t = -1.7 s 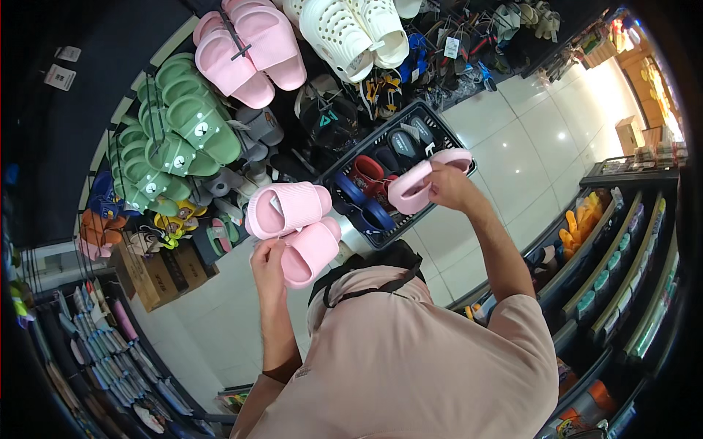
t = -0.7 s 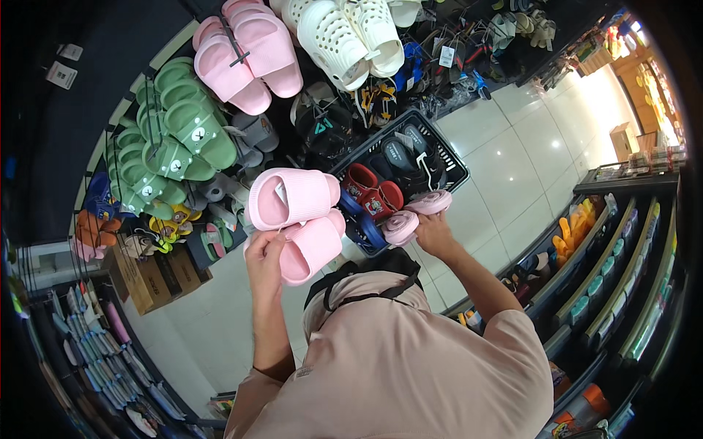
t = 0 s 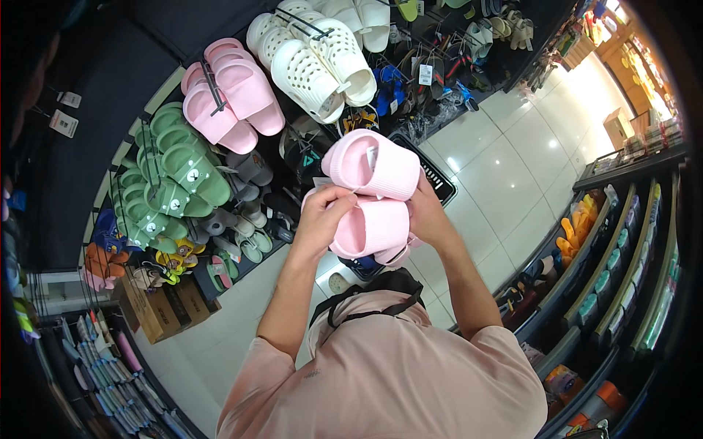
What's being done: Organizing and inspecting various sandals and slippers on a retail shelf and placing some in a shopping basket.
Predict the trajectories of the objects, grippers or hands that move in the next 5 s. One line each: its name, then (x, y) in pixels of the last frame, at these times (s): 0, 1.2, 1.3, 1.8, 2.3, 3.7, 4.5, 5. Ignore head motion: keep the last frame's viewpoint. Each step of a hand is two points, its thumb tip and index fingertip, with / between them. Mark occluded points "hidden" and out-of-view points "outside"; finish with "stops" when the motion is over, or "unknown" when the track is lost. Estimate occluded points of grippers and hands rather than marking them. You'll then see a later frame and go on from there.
pink ribbed slides pair: hidden (262, 239) (260, 236) (292, 211) (281, 221) (367, 205) stops
left hand: (352, 198)/(355, 201) (235, 251)/(244, 245) (239, 252)/(247, 244) (267, 235)/(275, 224) (263, 245)/(269, 237) (345, 180)/(343, 186) (367, 248)/(356, 230) (289, 312)/(282, 301)
right hand: (391, 207)/(392, 178) (372, 207)/(376, 205) (375, 212)/(379, 208) (381, 194)/(387, 176) (354, 225)/(340, 202) (397, 215)/(407, 209) (395, 219)/(397, 203) (298, 313)/(293, 298)

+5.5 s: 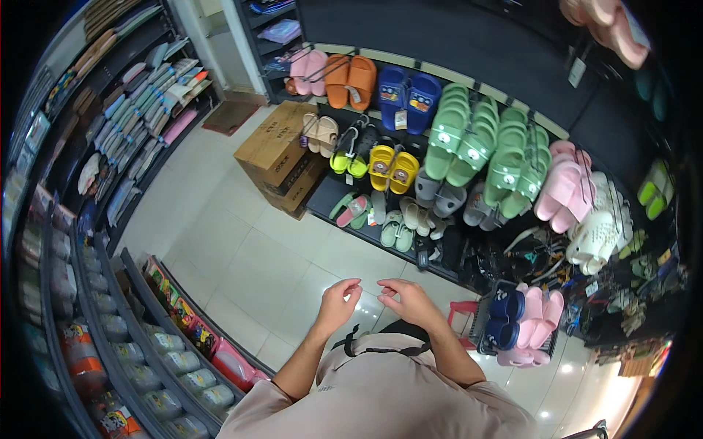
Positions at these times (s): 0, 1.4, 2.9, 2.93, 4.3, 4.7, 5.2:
pale pink ribbed slides pair: (309, 71) (309, 71) (265, 91) (263, 92) (430, 305) (483, 309) (537, 313)
left hand: (360, 290)/(359, 281) (301, 100)/(307, 103) (258, 99)/(263, 96) (256, 100)/(261, 97) (426, 293)/(427, 297) (475, 306)/(478, 309) (533, 312)/(532, 312)
right hand: (381, 300)/(381, 285) (298, 132)/(303, 116) (303, 157)/(307, 151) (303, 160)/(307, 153) (416, 339)/(434, 344) (469, 343)/(478, 345) (509, 356)/(515, 363)

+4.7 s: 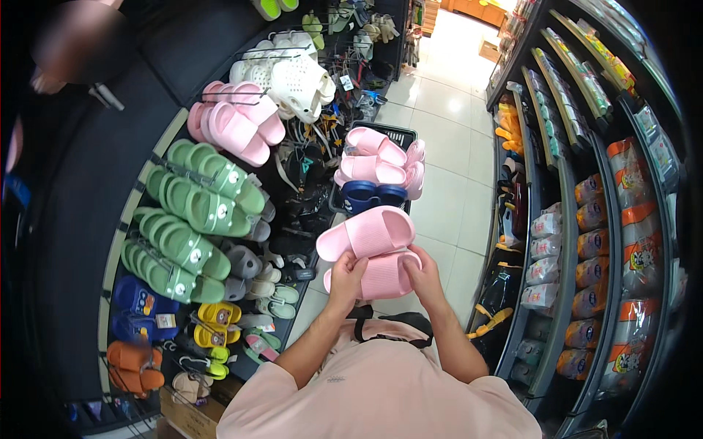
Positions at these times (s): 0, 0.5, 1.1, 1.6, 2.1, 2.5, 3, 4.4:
pale pink ribbed slides pair: (369, 254) (375, 171) (398, 127) (382, 101) (353, 118) (339, 114) (279, 36) (175, 49)
left hand: (365, 259)/(366, 252) (370, 177)/(371, 178) (386, 151)/(386, 152) (379, 186)/(369, 184) (340, 188)/(325, 184) (337, 180)/(335, 172) (278, 102)/(272, 95) (182, 82)/(186, 84)
right hand: (405, 260)/(406, 245) (418, 202)/(425, 190) (415, 133)/(413, 130) (379, 115)/(377, 113) (348, 97)/(344, 97) (336, 93)/(329, 68) (304, 68)/(303, 50) (339, 129)/(329, 110)

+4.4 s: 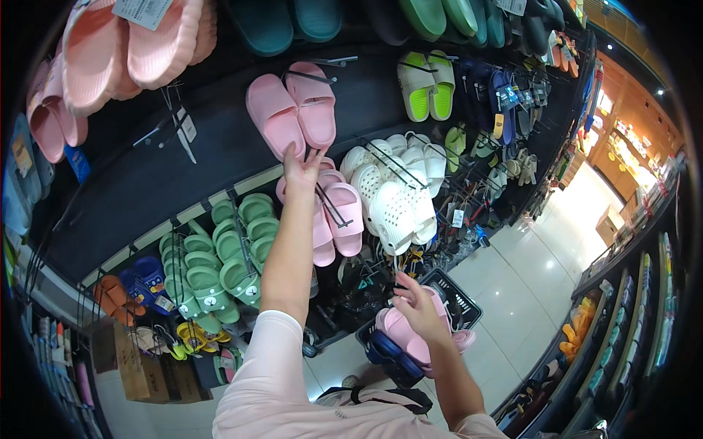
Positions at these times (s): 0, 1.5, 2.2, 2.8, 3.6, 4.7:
pink ribbed slides pair: (406, 327) (406, 327) (413, 320) (421, 314) (416, 307) (338, 130)
pale pink ribbed slides pair: (292, 110) (273, 99) stops
left hand: (292, 143)/(299, 142) (390, 343)/(393, 340) (385, 348)/(386, 345) (421, 304)/(417, 302) (418, 286)/(414, 281) (327, 346)/(323, 338)
right hand: (394, 303)/(402, 273) (448, 333)/(450, 323) (426, 325)/(428, 327) (431, 332)/(432, 328) (425, 320)/(427, 310) (354, 134)/(359, 137)

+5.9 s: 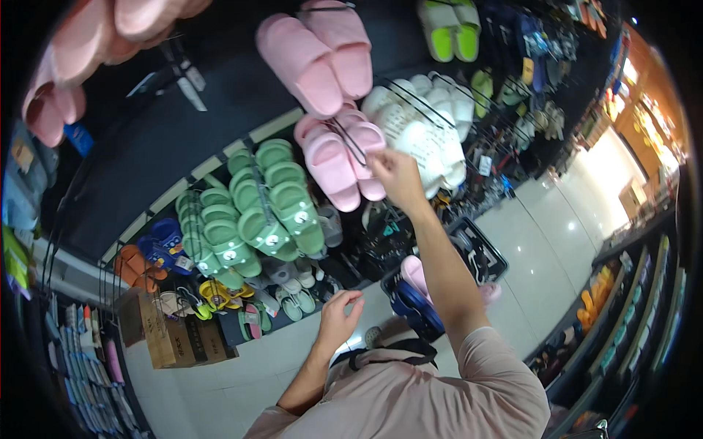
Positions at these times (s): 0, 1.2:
light pink slides pair: (415, 274) (436, 274)
left hand: (362, 303)/(359, 296) (391, 322)/(388, 315)
right hand: (371, 160)/(370, 159) (441, 276)/(442, 274)

